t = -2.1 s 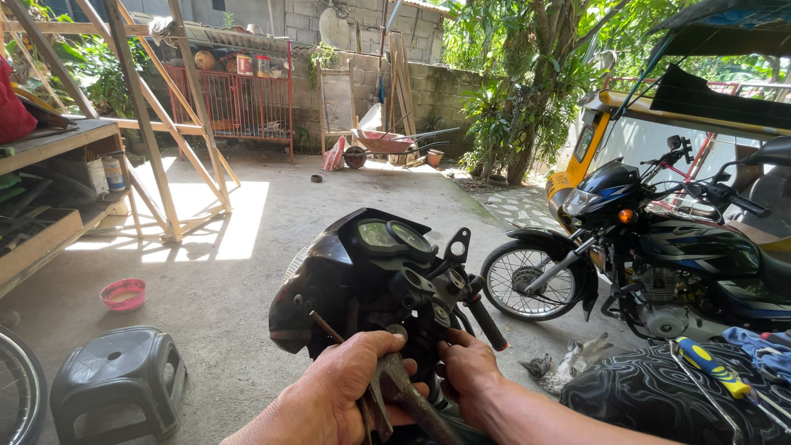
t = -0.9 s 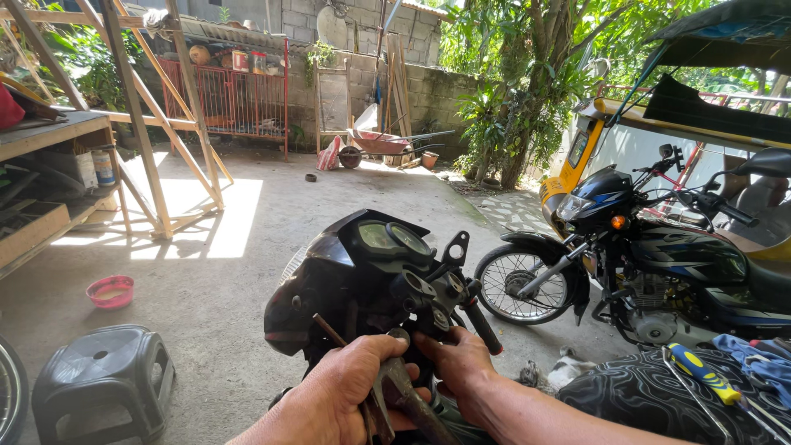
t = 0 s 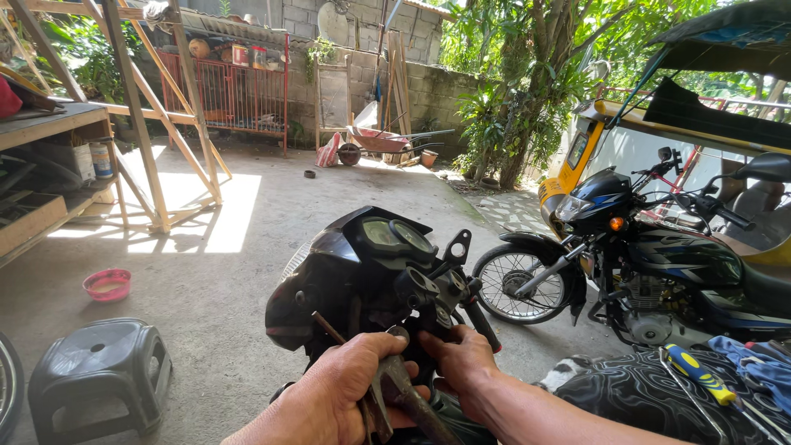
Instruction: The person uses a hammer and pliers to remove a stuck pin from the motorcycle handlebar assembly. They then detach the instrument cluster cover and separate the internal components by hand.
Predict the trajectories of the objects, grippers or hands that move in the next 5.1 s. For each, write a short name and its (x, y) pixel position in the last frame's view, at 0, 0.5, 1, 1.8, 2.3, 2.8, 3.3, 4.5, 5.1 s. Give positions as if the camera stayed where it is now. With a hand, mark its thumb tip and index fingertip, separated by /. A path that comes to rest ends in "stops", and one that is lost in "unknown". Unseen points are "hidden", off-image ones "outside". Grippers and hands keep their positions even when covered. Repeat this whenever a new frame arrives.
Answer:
claw hammer: (404, 393) (404, 391) (406, 389) (424, 394) (436, 397) (443, 404) stops
thin rusty metal punch: (332, 333) (330, 331) (331, 330) (351, 335) (362, 335) (367, 338) stops
left hand: (399, 334)/(406, 355) (397, 334)/(403, 351) (397, 333)/(404, 349) (411, 338)/(424, 352) (419, 340)/(435, 358) (423, 346)/(443, 360) stops
right hand: (424, 335)/(432, 341) (442, 340)/(438, 338) (435, 337)/(437, 338) (441, 335)/(444, 335) (453, 338)/(450, 335) (465, 348)/(460, 339) (457, 342)/(454, 334) (446, 333)/(444, 341) (461, 343)/(462, 345)

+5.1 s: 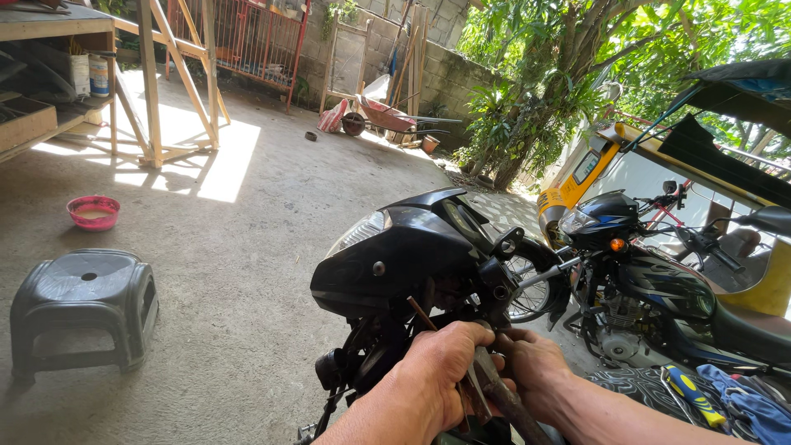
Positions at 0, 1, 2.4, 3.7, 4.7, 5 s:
right hand: (500, 334)/(497, 336) (493, 333)/(484, 325) (486, 325)/(478, 327) (494, 330)/(484, 324) (485, 321)/(481, 328) (493, 328)/(483, 329)

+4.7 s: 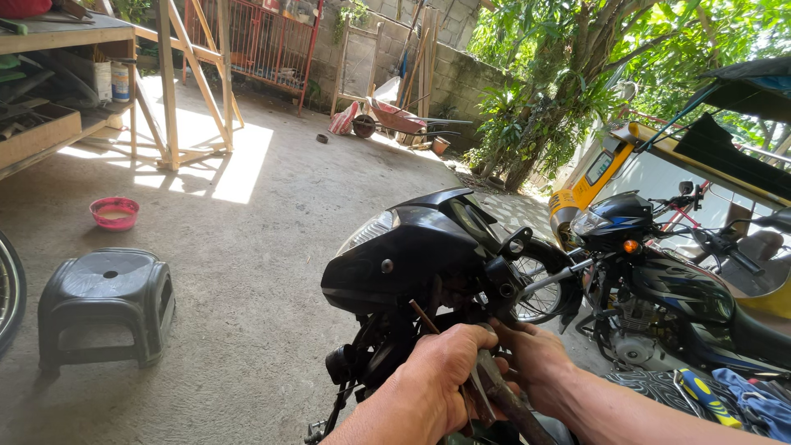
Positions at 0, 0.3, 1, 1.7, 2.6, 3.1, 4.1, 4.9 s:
claw hammer: (498, 391) (501, 393) (537, 402) (700, 422) outside outside (758, 406) (731, 418)
thin rusty metal punch: (426, 320) (429, 321) (452, 324) (580, 334) (646, 362) (684, 381) outside outside
left hand: (486, 336)/(492, 356) (489, 336)/(497, 360) (512, 334)/(519, 357) (615, 345)/(653, 378) (703, 406)/(729, 426) (747, 441)/outside (735, 440)/(715, 444) outside
right hand: (495, 320)/(491, 328) (503, 328)/(492, 328) (526, 355)/(505, 380) outside outside outside (747, 436)/(741, 432) (723, 443)/(719, 435)

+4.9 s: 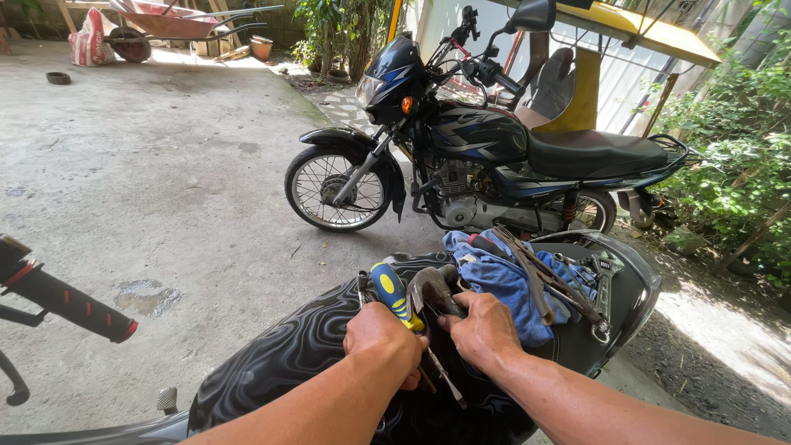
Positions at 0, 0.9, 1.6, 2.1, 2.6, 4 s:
claw hammer: (438, 294) hidden (393, 318) stops
left hand: (425, 342)/(397, 349) (393, 301)/(374, 310) (14, 356)/(20, 375) outside outside outside
right hand: (440, 321)/(445, 309) (402, 260)/(411, 251) (37, 328)/(66, 325) outside outside outside

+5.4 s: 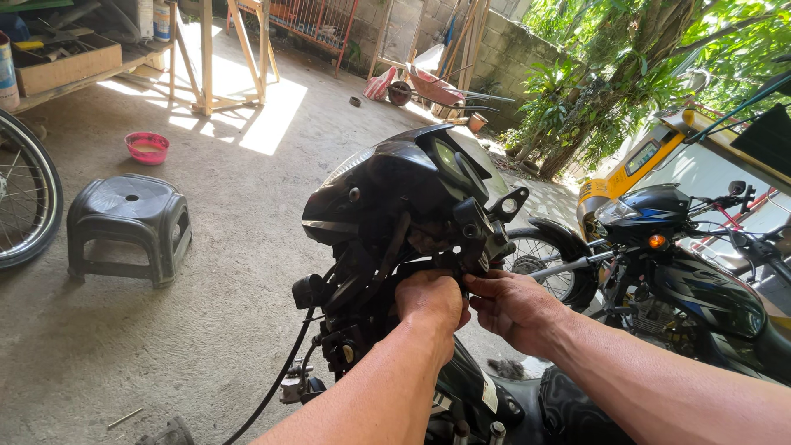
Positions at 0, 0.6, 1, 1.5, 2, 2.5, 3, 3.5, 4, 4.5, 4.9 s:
black motorcycle headlight, instrument cluster and handlebar assembly: (412, 201) (412, 201) (414, 202) (415, 200) (414, 196) (419, 198) (425, 198) (439, 199) (432, 189) (437, 189) (439, 186)
left hand: (450, 289)/(461, 277) (448, 294)/(458, 279) (442, 299)/(451, 290) (332, 284)/(338, 279) (343, 300)/(350, 292) (339, 310)/(344, 302) (419, 256)/(418, 261) (474, 199)/(450, 228) (455, 199)/(429, 223) (466, 210)/(440, 251) (467, 212)/(435, 255)
right hand: (469, 278)/(464, 277) (498, 264)/(490, 271) (489, 245)/(477, 262) (487, 243)/(477, 259) (498, 252)/(484, 273) (500, 272)/(489, 285) (510, 280)/(500, 294) (550, 279)/(541, 295) (521, 247)/(489, 267) (494, 231)/(468, 252) (491, 231)/(470, 245)

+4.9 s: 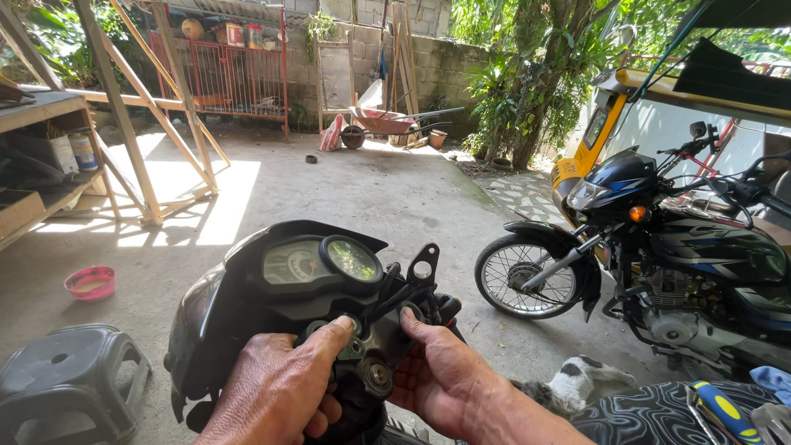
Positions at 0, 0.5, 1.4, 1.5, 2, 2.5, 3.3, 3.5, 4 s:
left hand: (344, 317)/(323, 386) (343, 319)/(318, 394) (338, 319)/(319, 396) (341, 323)/(317, 402) (342, 318)/(322, 397) (340, 324)/(317, 410) (343, 325)/(324, 412) (344, 316)/(321, 402) (327, 305)/(306, 400)
right hand: (405, 308)/(384, 335) (404, 307)/(383, 333) (410, 307)/(387, 331) (405, 310)/(384, 336) (402, 309)/(383, 336) (412, 307)/(386, 331) (403, 304)/(377, 333) (407, 306)/(382, 334) (377, 337)/(366, 350)

